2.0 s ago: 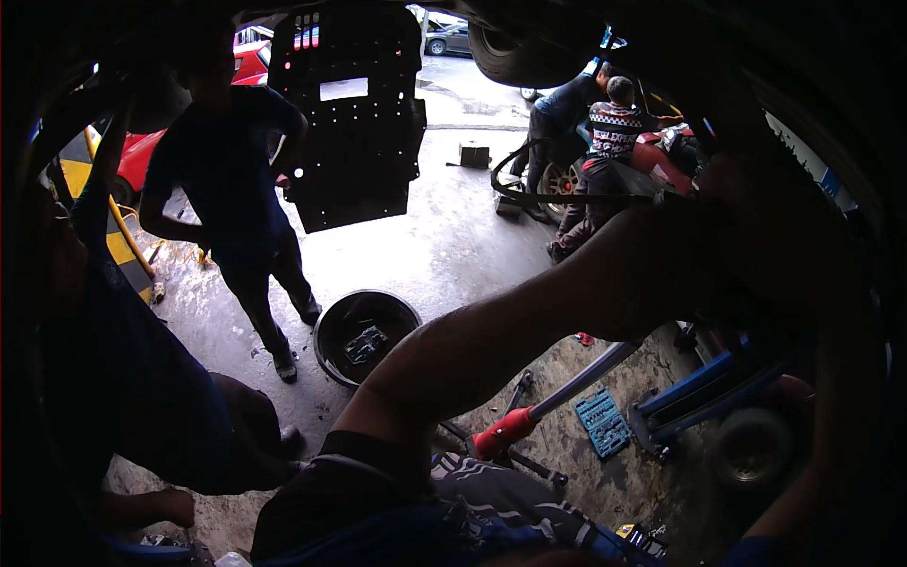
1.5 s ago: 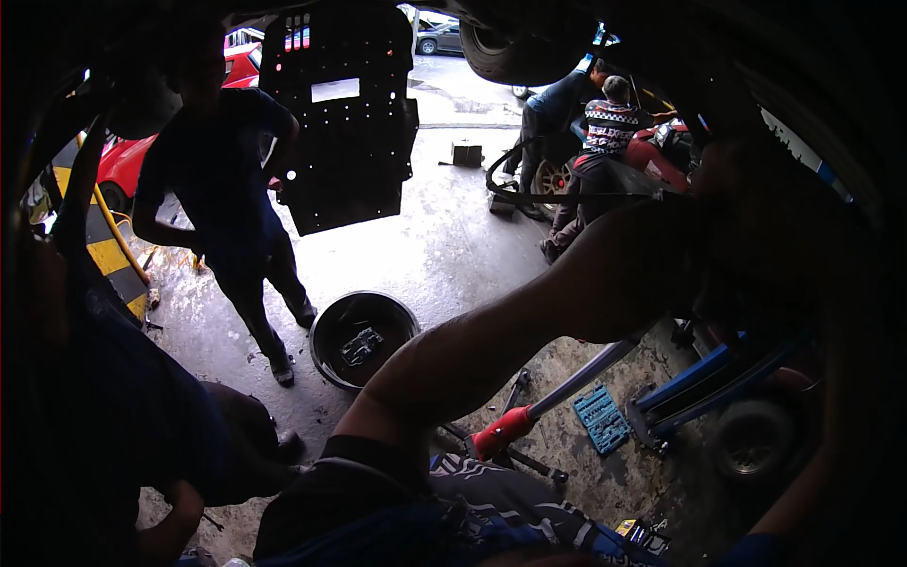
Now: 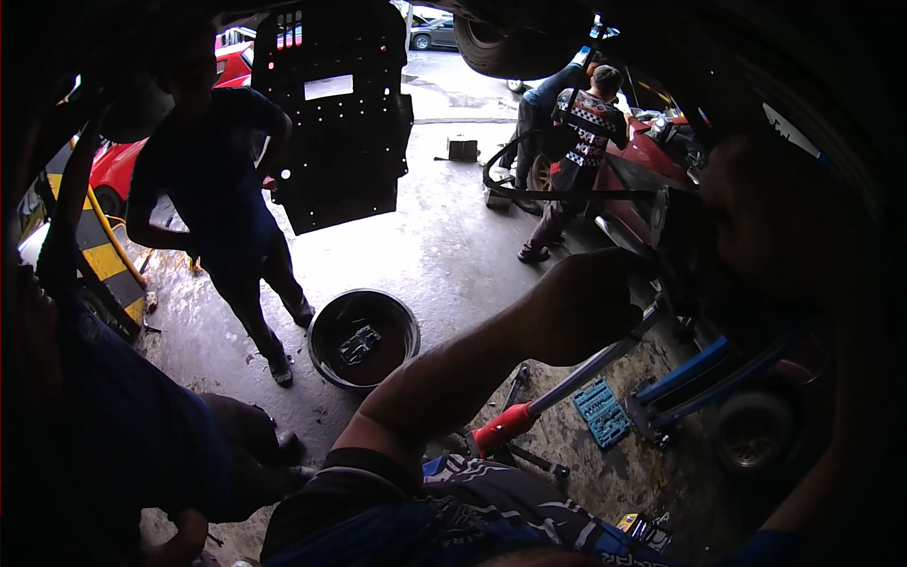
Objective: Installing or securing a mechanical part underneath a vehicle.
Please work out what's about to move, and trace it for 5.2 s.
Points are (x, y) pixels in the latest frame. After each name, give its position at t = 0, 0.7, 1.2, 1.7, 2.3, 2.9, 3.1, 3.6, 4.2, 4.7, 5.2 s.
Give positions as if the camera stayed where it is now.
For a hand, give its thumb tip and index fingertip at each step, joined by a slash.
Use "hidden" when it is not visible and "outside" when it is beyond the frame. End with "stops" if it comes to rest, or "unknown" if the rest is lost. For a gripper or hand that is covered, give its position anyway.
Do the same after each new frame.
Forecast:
black mechanical housing assembly: (692, 248) (691, 249) (694, 250) (695, 249) (690, 241) (691, 245) (690, 243) (708, 249) (731, 258) (735, 274) (735, 274)
left hand: (635, 324)/(641, 299) (623, 316)/(642, 263) (629, 303)/(635, 262) (646, 289)/(655, 248) (649, 288)/(657, 242) (653, 285)/(663, 240) (668, 283)/(683, 227) (688, 282)/(721, 233) (686, 280)/(698, 271) (722, 306)/(731, 277) (664, 459)/(677, 400)
right hand: (736, 223)/(737, 210) (723, 215)/(713, 195) (733, 221)/(722, 200) (737, 214)/(727, 201) (725, 221)/(709, 200) (716, 218)/(709, 196) (715, 226)/(711, 204) (721, 206)/(735, 198) (748, 225)/(748, 200) (722, 429)/(728, 405) (610, 405)/(617, 392)

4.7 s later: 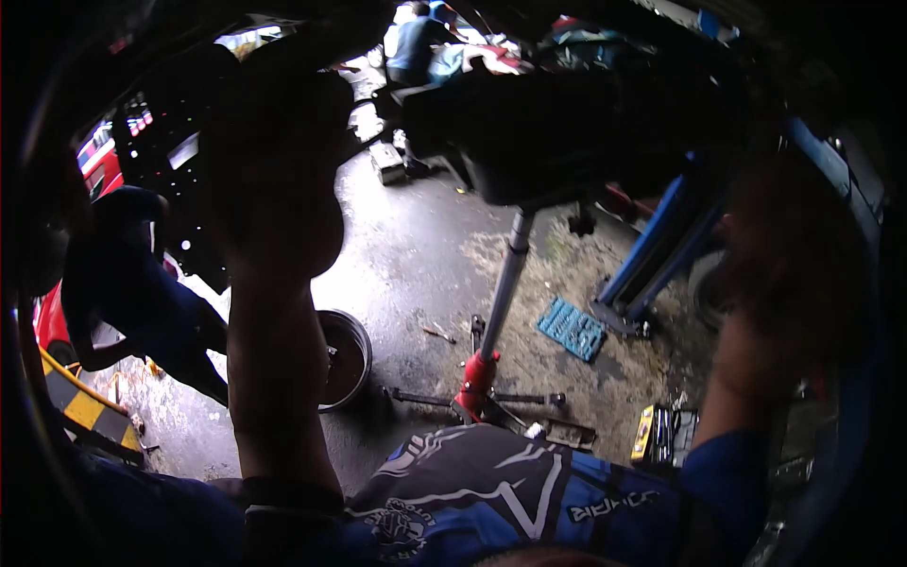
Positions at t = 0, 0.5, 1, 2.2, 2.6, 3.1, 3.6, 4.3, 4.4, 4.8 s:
black mechanical housing assembly: (567, 135) (567, 135) (567, 135) (567, 135) (567, 135) (567, 135) (522, 118) (556, 120) stops
ratchet wrench with socket: hidden hidden hidden (582, 347) (522, 355) (416, 358) (317, 258) (375, 130) (378, 124) (392, 123)
left hand: (524, 185)/(521, 148) (567, 373)/(547, 306) (540, 295)/(547, 265) (564, 326)/(571, 298) (514, 339)/(521, 330) (422, 362)/(429, 340) (286, 287)/(262, 250) (366, 152)/(356, 124) (371, 141)/(354, 113) (377, 136)/(370, 114)
right hand: (597, 326)/(596, 292) (493, 337)/(492, 321) (600, 274)/(587, 272) (627, 362)/(610, 352) (530, 326)/(515, 345) (626, 247)/(630, 233) (586, 136)/(580, 98) (595, 141)/(600, 85) (596, 142)/(598, 109) (607, 144)/(614, 87)

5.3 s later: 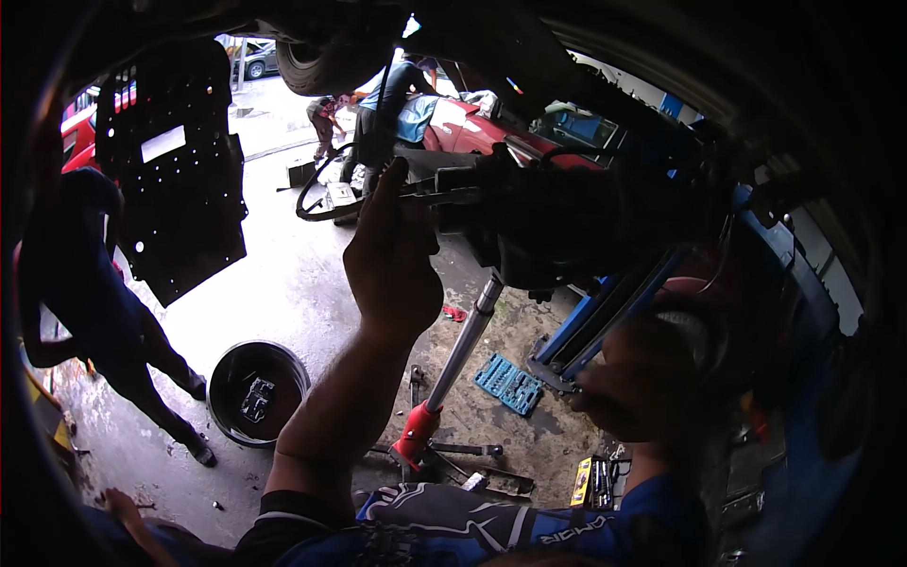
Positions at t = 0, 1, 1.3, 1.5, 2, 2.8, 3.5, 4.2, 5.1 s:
black mechanical housing assembly: (574, 220) (574, 220) (574, 220) (574, 220) (556, 224) (555, 222) (566, 225) (555, 224) (558, 221)
ratchet wrench with socket: (422, 197) (426, 183) (427, 178) (456, 178) (457, 194) stops
left hand: (424, 212)/(406, 167) (418, 202)/(420, 158) (404, 164)/(421, 190) (432, 158)/(427, 196) (423, 171)/(430, 222) (430, 204)/(445, 192) (430, 210)/(437, 201) (418, 216)/(439, 198) (422, 205)/(430, 198)
right hand: (570, 406)/(588, 382) (472, 199)/(472, 172) (472, 186)/(494, 168) (577, 154)/(592, 149) (585, 217)/(603, 197) (585, 211)/(593, 195) (644, 214)/(652, 202) (648, 225)/(658, 203) (650, 223)/(661, 207)

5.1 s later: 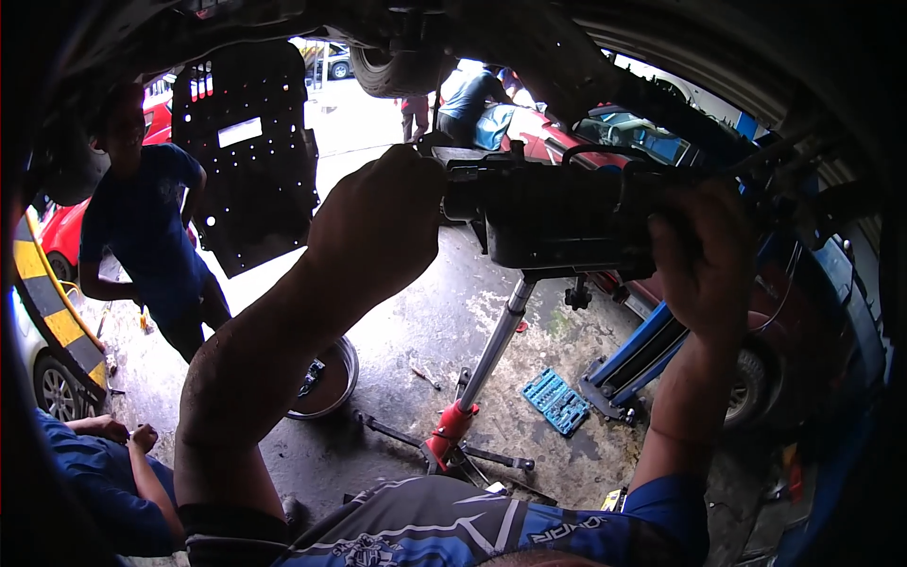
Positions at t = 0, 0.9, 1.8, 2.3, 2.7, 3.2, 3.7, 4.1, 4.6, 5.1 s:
black mechanical housing assembly: (564, 213) (571, 216) (577, 217) (577, 221) (577, 221) (560, 227) (569, 242) (567, 247) (567, 221) (566, 243)
left hand: (423, 189)/(431, 183) (425, 200)/(437, 180) (431, 200)/(439, 185) (429, 195)/(437, 180) (432, 197)/(440, 187) (429, 195)/(436, 181) (435, 204)/(434, 188) (431, 202)/(438, 182) (430, 191)/(441, 175) (427, 196)/(439, 174)
right hand: (663, 218)/(673, 198) (668, 215)/(675, 195) (673, 219)/(675, 198) (675, 222)/(679, 201) (672, 218)/(676, 196) (531, 166)/(524, 147) (519, 178)/(527, 169) (525, 182)/(527, 167) (592, 162)/(578, 137) (519, 182)/(525, 172)

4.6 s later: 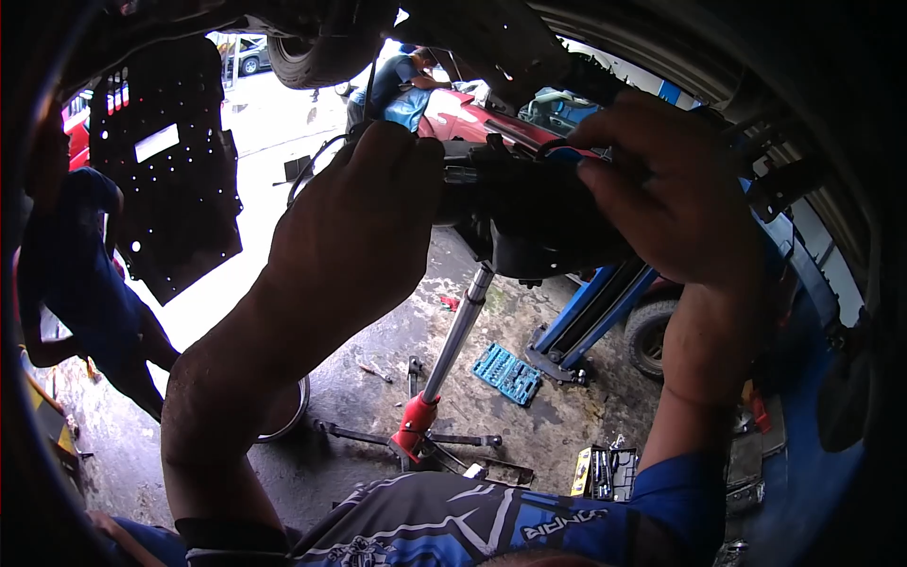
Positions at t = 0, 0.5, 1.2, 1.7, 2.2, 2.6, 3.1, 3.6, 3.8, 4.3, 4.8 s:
black mechanical housing assembly: (546, 213) (537, 233) (520, 194) (520, 194) (516, 186) (507, 182) (505, 187) (540, 189) (563, 198) (558, 202) (533, 106)
ratchet wrench with socket: (456, 174) (451, 175) hidden hidden hidden (353, 407) (375, 396) (382, 338) (364, 294) (379, 286) (410, 214)
left hand: (411, 195)/(424, 177) (404, 200)/(419, 175) (490, 110)/(489, 62) (281, 202)/(288, 152) (377, 407)/(375, 398) (355, 417)/(354, 412) (377, 408)/(376, 398) (374, 355)/(377, 344) (346, 312)/(348, 301) (352, 299)/(355, 287) (380, 233)/(377, 215)
right hand: (598, 163)/(586, 138) (508, 179)/(510, 168) (638, 141)/(648, 134) (651, 273)/(657, 251) (554, 200)/(556, 191) (563, 212)/(570, 188) (558, 200)/(562, 171) (577, 231)/(573, 213) (599, 275)/(616, 249) (617, 218)/(630, 170) (595, 155)/(618, 116)

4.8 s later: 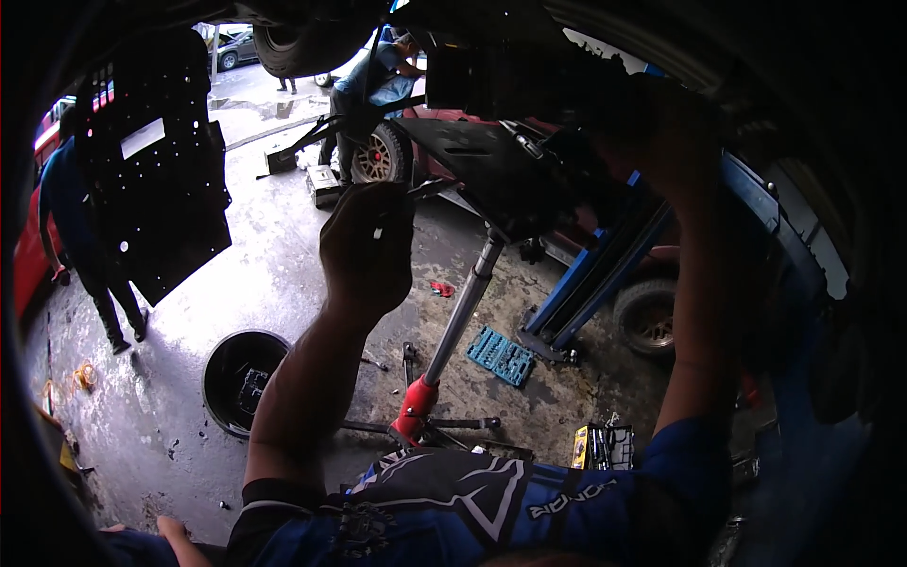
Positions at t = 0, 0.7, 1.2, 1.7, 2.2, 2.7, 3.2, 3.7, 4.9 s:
black mechanical housing assembly: (546, 88) (560, 55) (560, 52) (570, 56) (555, 69) (550, 61) (536, 49) (547, 47) (548, 50)
ratchet wrench with socket: (421, 191) (454, 115) (474, 104) (508, 92) (421, 77) (527, 140) stops
left hand: (404, 205)/(401, 187) (428, 115)/(428, 104) (426, 110)/(408, 103) (446, 97)/(422, 77) (379, 78)/(376, 72) (481, 102)/(468, 5) (467, 88)/outside (459, 72)/outside (497, 52)/(507, 46)
right hand: (604, 134)/(624, 100) (628, 111)/(648, 52) (623, 113)/(633, 70) (625, 122)/(641, 68) (621, 129)/(640, 76) (616, 122)/(636, 73) (615, 120)/(640, 62) (609, 115)/(670, 86) (604, 115)/(664, 95)

